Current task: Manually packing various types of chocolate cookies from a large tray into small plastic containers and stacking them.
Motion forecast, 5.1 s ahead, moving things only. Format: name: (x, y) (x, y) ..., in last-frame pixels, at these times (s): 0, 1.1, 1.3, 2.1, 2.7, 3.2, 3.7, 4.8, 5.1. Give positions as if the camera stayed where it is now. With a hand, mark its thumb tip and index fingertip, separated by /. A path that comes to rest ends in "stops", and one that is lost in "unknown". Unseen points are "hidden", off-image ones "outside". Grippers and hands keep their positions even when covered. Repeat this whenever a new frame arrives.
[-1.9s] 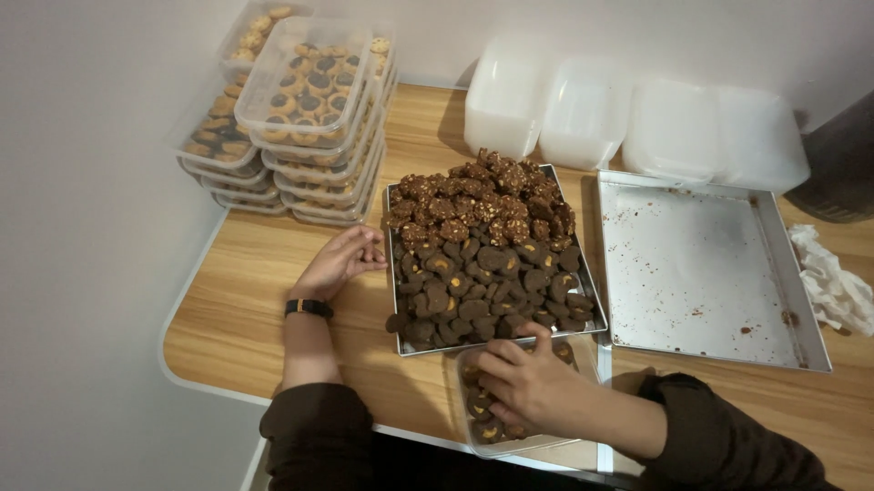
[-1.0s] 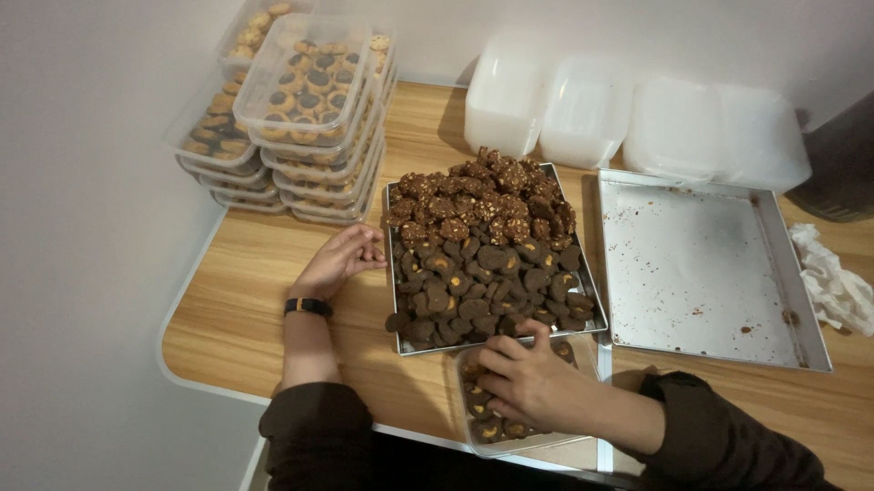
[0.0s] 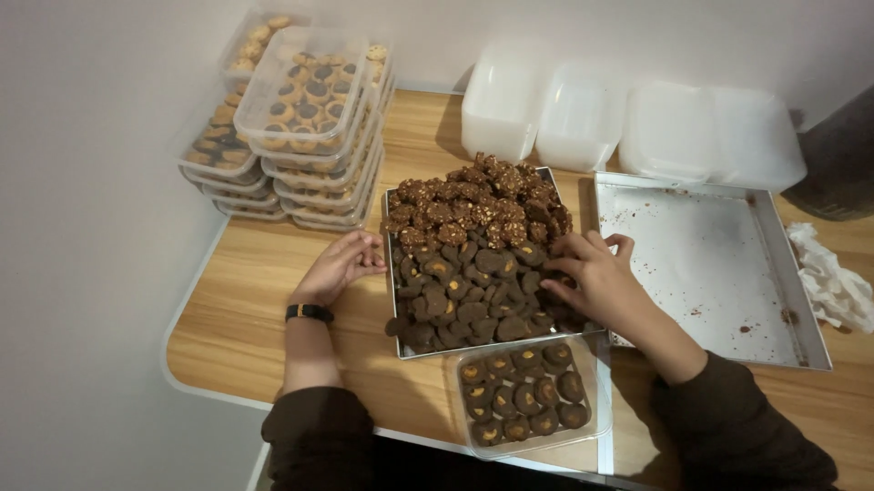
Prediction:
round chocolate cookie with a nut: hidden (549, 291) (544, 294) (546, 295) (502, 363) stops
right hand: (547, 286)/(551, 271) (546, 305)/(549, 289) (548, 307)/(548, 291) (550, 305)/(552, 289) (522, 400)/(513, 377) (521, 398)/(517, 382) (519, 395)/(514, 380) (515, 372)/(521, 359) (551, 283)/(551, 262)

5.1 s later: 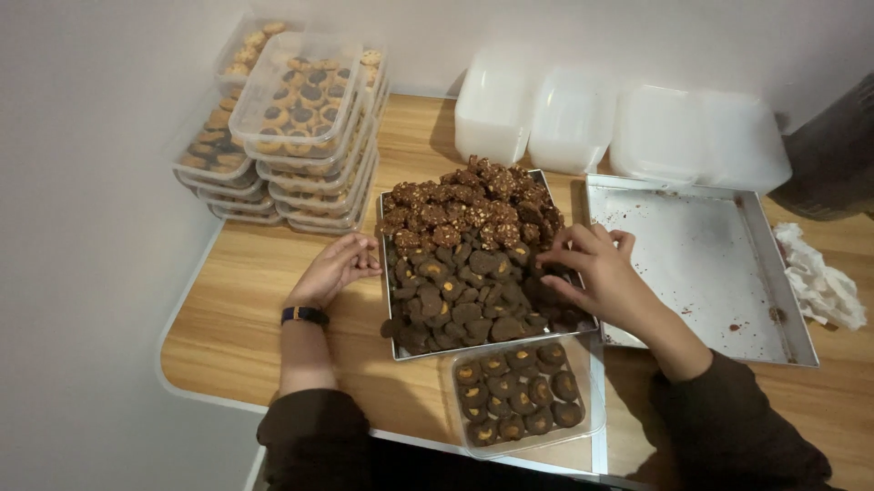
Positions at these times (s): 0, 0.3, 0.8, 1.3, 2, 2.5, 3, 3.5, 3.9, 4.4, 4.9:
round chocolate cookie with a nut: hidden hidden hidden (526, 274) (524, 270) (526, 315) (522, 357) stops
right hand: (545, 283)/(545, 262) (530, 276)/(529, 242) (529, 284)/(540, 265) (522, 286)/(530, 259) (535, 282)/(526, 273) (533, 329)/(534, 309) (539, 398)/(527, 370) (558, 378)/(547, 378) (542, 385)/(525, 376) (552, 381)/(533, 372) (540, 373)/(534, 370)

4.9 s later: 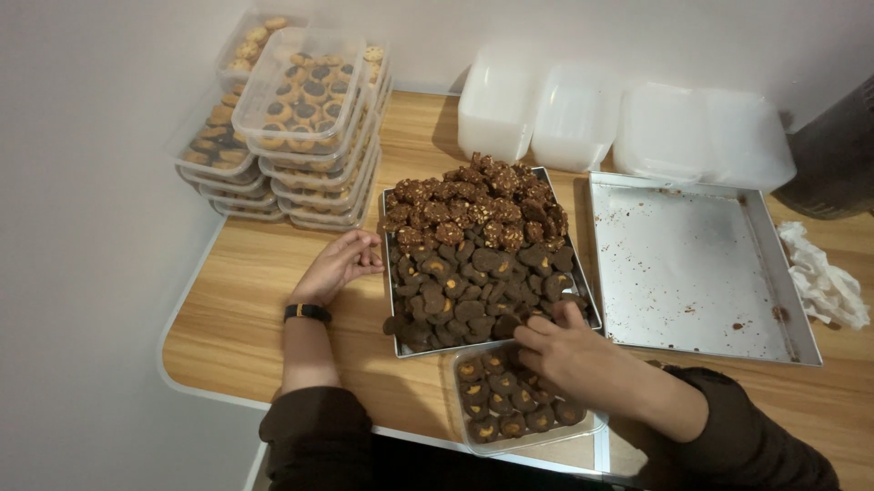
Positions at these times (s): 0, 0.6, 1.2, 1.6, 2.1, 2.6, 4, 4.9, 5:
round chocolate cookie with a nut: hidden hidden hidden hidden (554, 261) (559, 257) (548, 353) stops
right hand: (541, 372)/(536, 369) (559, 284)/(560, 268) (535, 268)/(540, 250) (542, 267)/(551, 260) (567, 270)/(561, 257) (560, 267)/(566, 261) (562, 384)/(572, 386) stops

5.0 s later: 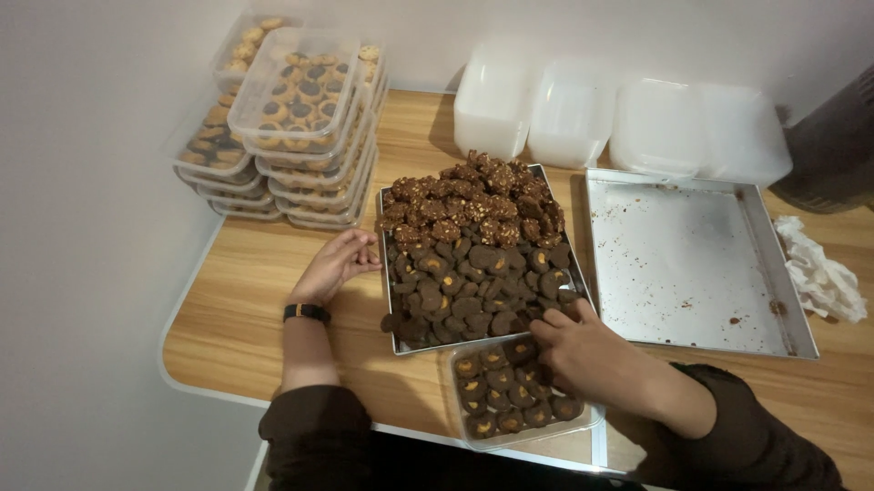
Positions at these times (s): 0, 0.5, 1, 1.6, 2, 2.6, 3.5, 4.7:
right hand: (559, 378)/(564, 377) (575, 344)/(568, 340) (562, 351)/(547, 346) (566, 349)/(553, 343) (569, 353)/(549, 337) (574, 327)/(573, 319) (557, 358)/(556, 342) (567, 352)/(567, 340)

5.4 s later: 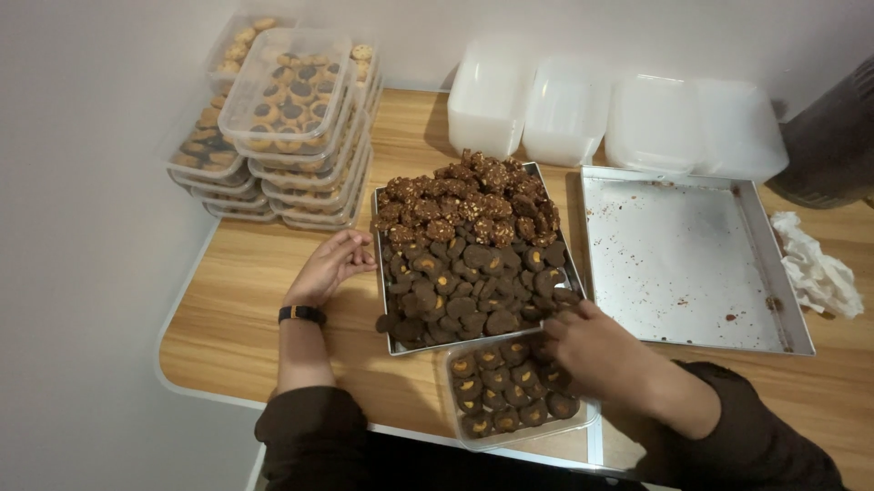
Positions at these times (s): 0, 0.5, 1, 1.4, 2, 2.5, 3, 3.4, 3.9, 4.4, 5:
round chocolate cookie with a nut: hidden hidden hidden (545, 284) (551, 286) (558, 287) (494, 371) (470, 391) (473, 390) (477, 376) (477, 376)
left hand: (360, 240)/(371, 240) (361, 240)/(371, 241) (359, 237)/(371, 239) (359, 238)/(372, 240) (360, 237)/(371, 239) (359, 237)/(370, 240) (362, 240)/(374, 238) (362, 238)/(373, 239) (362, 240)/(374, 240) (366, 239)/(372, 242) (380, 336)/(354, 305)
right hand: (571, 368)/(555, 362) (563, 388)/(555, 357) (565, 282)/(564, 269) (549, 290)/(546, 277) (562, 295)/(552, 283) (568, 300)/(563, 279) (497, 399)/(493, 370) (480, 431)/(472, 402) (479, 418)/(482, 404) (598, 404)/(596, 363) (598, 439)/(595, 413)

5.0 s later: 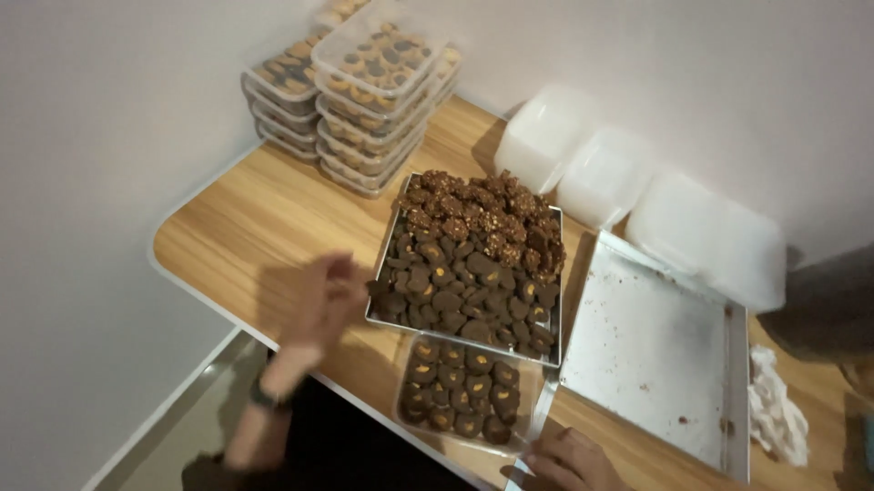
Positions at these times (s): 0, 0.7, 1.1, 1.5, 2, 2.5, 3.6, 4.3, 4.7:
left hand: (361, 295)/(350, 259) (429, 392)/(402, 329) (426, 313)/(426, 294) (443, 305)/(443, 286) (363, 286)/(360, 297) (342, 278)/(327, 265) (354, 278)/(347, 266) stops
right hand: (516, 480)/(523, 451) (547, 454)/(530, 419) (557, 435)/(542, 402) (558, 431)/(545, 398) (556, 398)/(559, 370) (478, 315)/(481, 304) (514, 343)/(504, 325) (508, 324)/(517, 317) (517, 341)/(518, 327)

